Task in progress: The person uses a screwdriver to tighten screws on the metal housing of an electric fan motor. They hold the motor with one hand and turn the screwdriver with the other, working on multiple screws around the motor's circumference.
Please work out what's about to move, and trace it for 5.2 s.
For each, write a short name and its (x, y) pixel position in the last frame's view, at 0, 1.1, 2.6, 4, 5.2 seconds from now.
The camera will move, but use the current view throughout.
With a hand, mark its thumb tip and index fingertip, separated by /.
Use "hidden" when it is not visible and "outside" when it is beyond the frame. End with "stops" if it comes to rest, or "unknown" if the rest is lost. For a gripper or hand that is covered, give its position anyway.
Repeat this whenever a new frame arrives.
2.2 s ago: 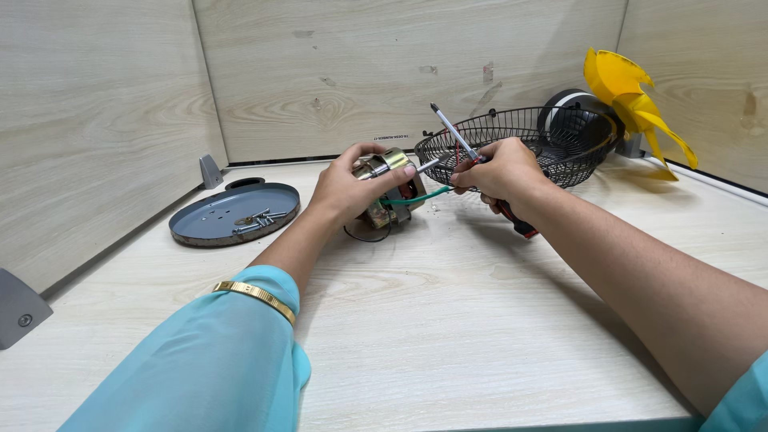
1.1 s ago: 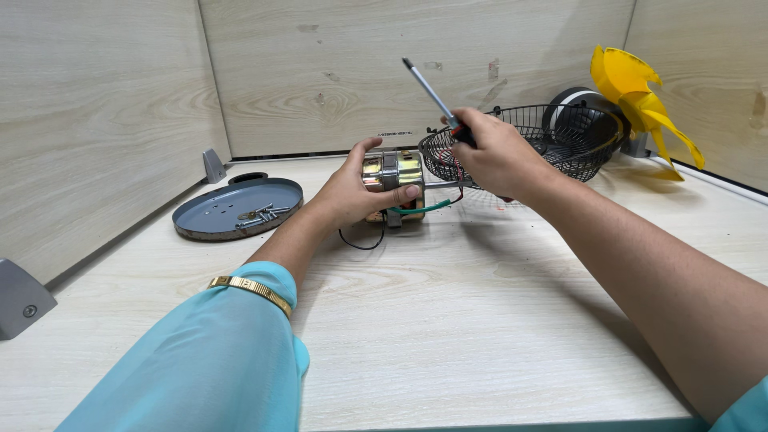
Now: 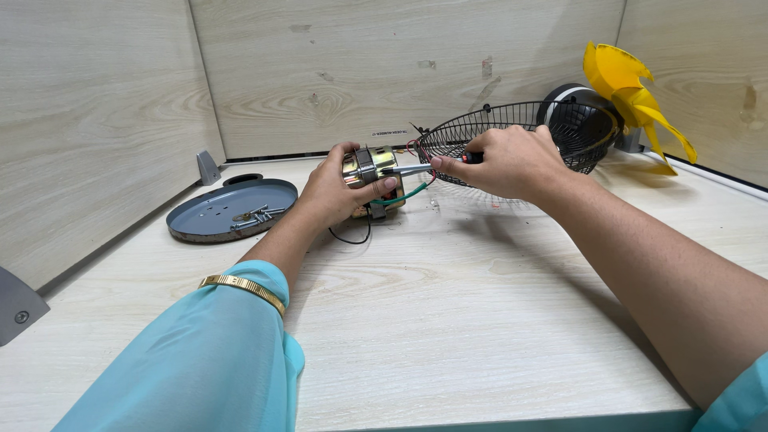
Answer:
right hand: (433, 171)/(469, 172) (428, 168)/(470, 163) (441, 180)/(469, 171) (459, 166)/(453, 161) (454, 174)/(429, 161)

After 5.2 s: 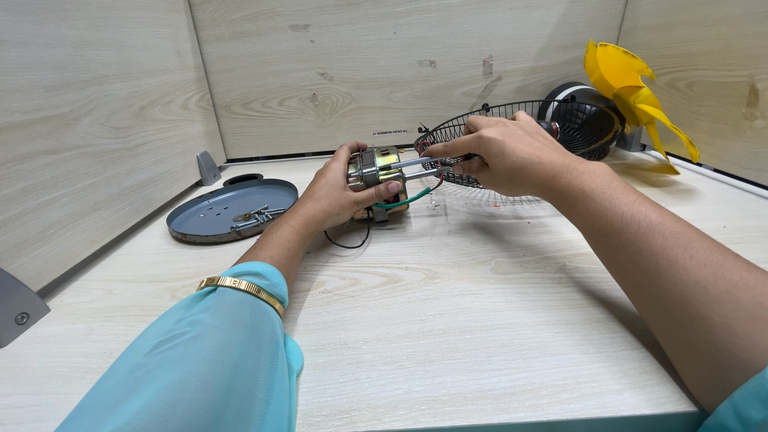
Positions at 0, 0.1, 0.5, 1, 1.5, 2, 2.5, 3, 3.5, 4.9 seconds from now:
metal fan motor with wires: (377, 181) (377, 182) (377, 181) (376, 181) (377, 181) (375, 182) (373, 183) (371, 183) (370, 181) (398, 189)
screwdriver with red and black handle: (468, 149) (468, 149) (471, 141) (468, 141) (467, 138) (463, 150) (461, 151) (458, 153) (458, 158) (436, 154)
left hand: (400, 186)/(364, 150) (401, 187)/(365, 150) (401, 186)/(365, 149) (400, 186)/(364, 150) (401, 186)/(366, 149) (399, 187)/(363, 149) (397, 190)/(360, 149) (394, 188)/(358, 150) (395, 187)/(359, 150) (387, 169)/(382, 149)
right hand: (455, 173)/(430, 160) (457, 174)/(429, 158) (449, 157)/(429, 145) (455, 153)/(452, 135) (456, 160)/(452, 135) (455, 181)/(458, 148) (451, 178)/(464, 141) (448, 170)/(473, 154) (455, 179)/(462, 153) (402, 173)/(414, 159)

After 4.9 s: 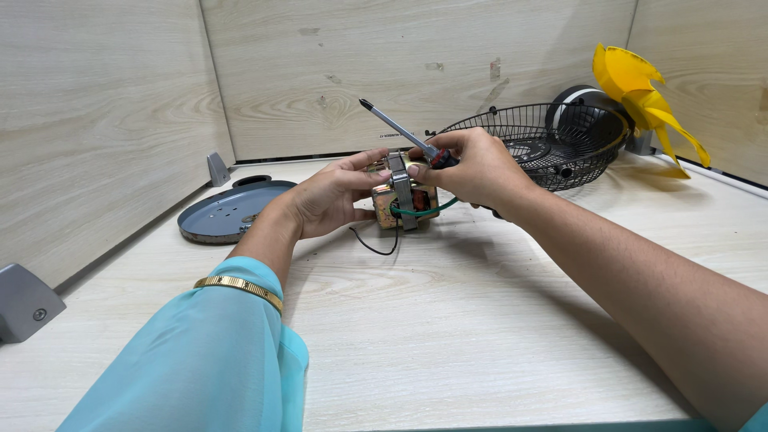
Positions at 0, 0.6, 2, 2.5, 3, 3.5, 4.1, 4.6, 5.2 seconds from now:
metal fan motor with wires: (403, 192) (407, 192) (392, 184) (383, 181) (382, 181) (381, 181) (377, 183) (381, 180) (389, 182)
screwdriver with red and black handle: (440, 157) (442, 157) (461, 131) (477, 168) (478, 162) (473, 152) (467, 161) (480, 137) (477, 115)
left hand: (392, 172)/(387, 152) (399, 172)/(393, 151) (412, 193)/(386, 147) (400, 190)/(377, 146) (400, 188)/(379, 146) (398, 187)/(377, 144) (399, 195)/(369, 141) (409, 198)/(343, 131) (407, 189)/(360, 158)
right hand: (407, 176)/(419, 162) (413, 179)/(423, 161) (439, 132)/(462, 130) (450, 176)/(488, 177) (457, 183)/(481, 182) (465, 173)/(471, 146) (474, 181)/(466, 163) (477, 165)/(485, 136) (451, 142)/(461, 141)

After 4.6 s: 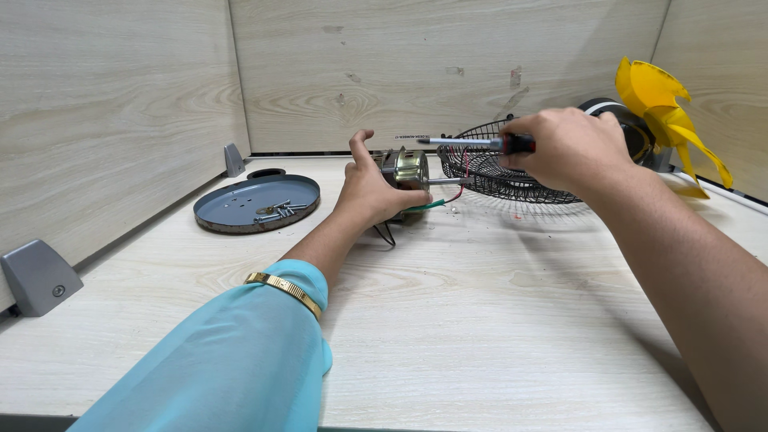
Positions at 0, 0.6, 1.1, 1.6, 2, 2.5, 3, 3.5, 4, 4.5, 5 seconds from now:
metal fan motor with wires: (400, 181) (407, 184) (412, 186) (412, 185) (416, 188) stops
screwdriver with red and black handle: (504, 144) (503, 122) (489, 133) (472, 146) (478, 146) (497, 125) (491, 137) (484, 142) (470, 159) (491, 154) (487, 149)
left hand: (427, 201)/(365, 130) (426, 192)/(379, 157) (436, 188)/(387, 149) (437, 202)/(399, 155) (436, 203)/(402, 156) (419, 168)/(403, 158) (424, 192)/(402, 156) (424, 181)/(400, 155) (422, 191)/(402, 156) (407, 165)/(406, 158) (412, 173)/(406, 157)
right hand: (498, 172)/(508, 143) (475, 147)/(485, 147) (474, 135)/(471, 154) (443, 171)/(456, 168) (457, 156)/(465, 166) (489, 139)/(500, 130) (481, 150)/(494, 143) (473, 152)/(484, 156) (465, 173)/(474, 161) (471, 170)/(493, 170) (467, 159)/(487, 163)

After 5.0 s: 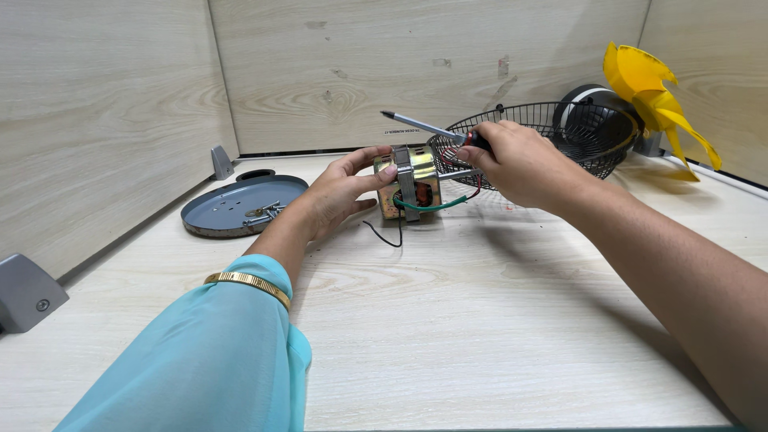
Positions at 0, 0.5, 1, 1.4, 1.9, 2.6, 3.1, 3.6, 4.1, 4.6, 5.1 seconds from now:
metal fan motor with wires: (407, 182) (408, 185) (410, 183) (409, 183) (408, 182) (410, 184) (435, 188) (435, 186) (434, 187) (433, 187) (422, 184)
screwdriver with red and black handle: (473, 142) (504, 152) (508, 159) (507, 154) (506, 154) (529, 113) (480, 153) (489, 157) (487, 159) (487, 159) (475, 153)
left hand: (398, 169)/(392, 153) (399, 171)/(393, 155) (412, 189)/(393, 151) (415, 187)/(394, 151) (413, 186)/(391, 151) (417, 188)/(393, 154) (423, 181)/(412, 156) (430, 179)/(415, 153) (423, 173)/(414, 159) (427, 185)/(413, 159) (410, 166)/(399, 152)
right hand: (453, 153)/(474, 156) (497, 175)/(505, 153) (502, 183)/(512, 169) (504, 182)/(513, 151) (507, 178)/(505, 149) (504, 136)/(511, 124) (437, 170)/(441, 155) (447, 174)/(443, 155) (443, 171)/(442, 155) (439, 173)/(440, 154) (431, 170)/(434, 154)

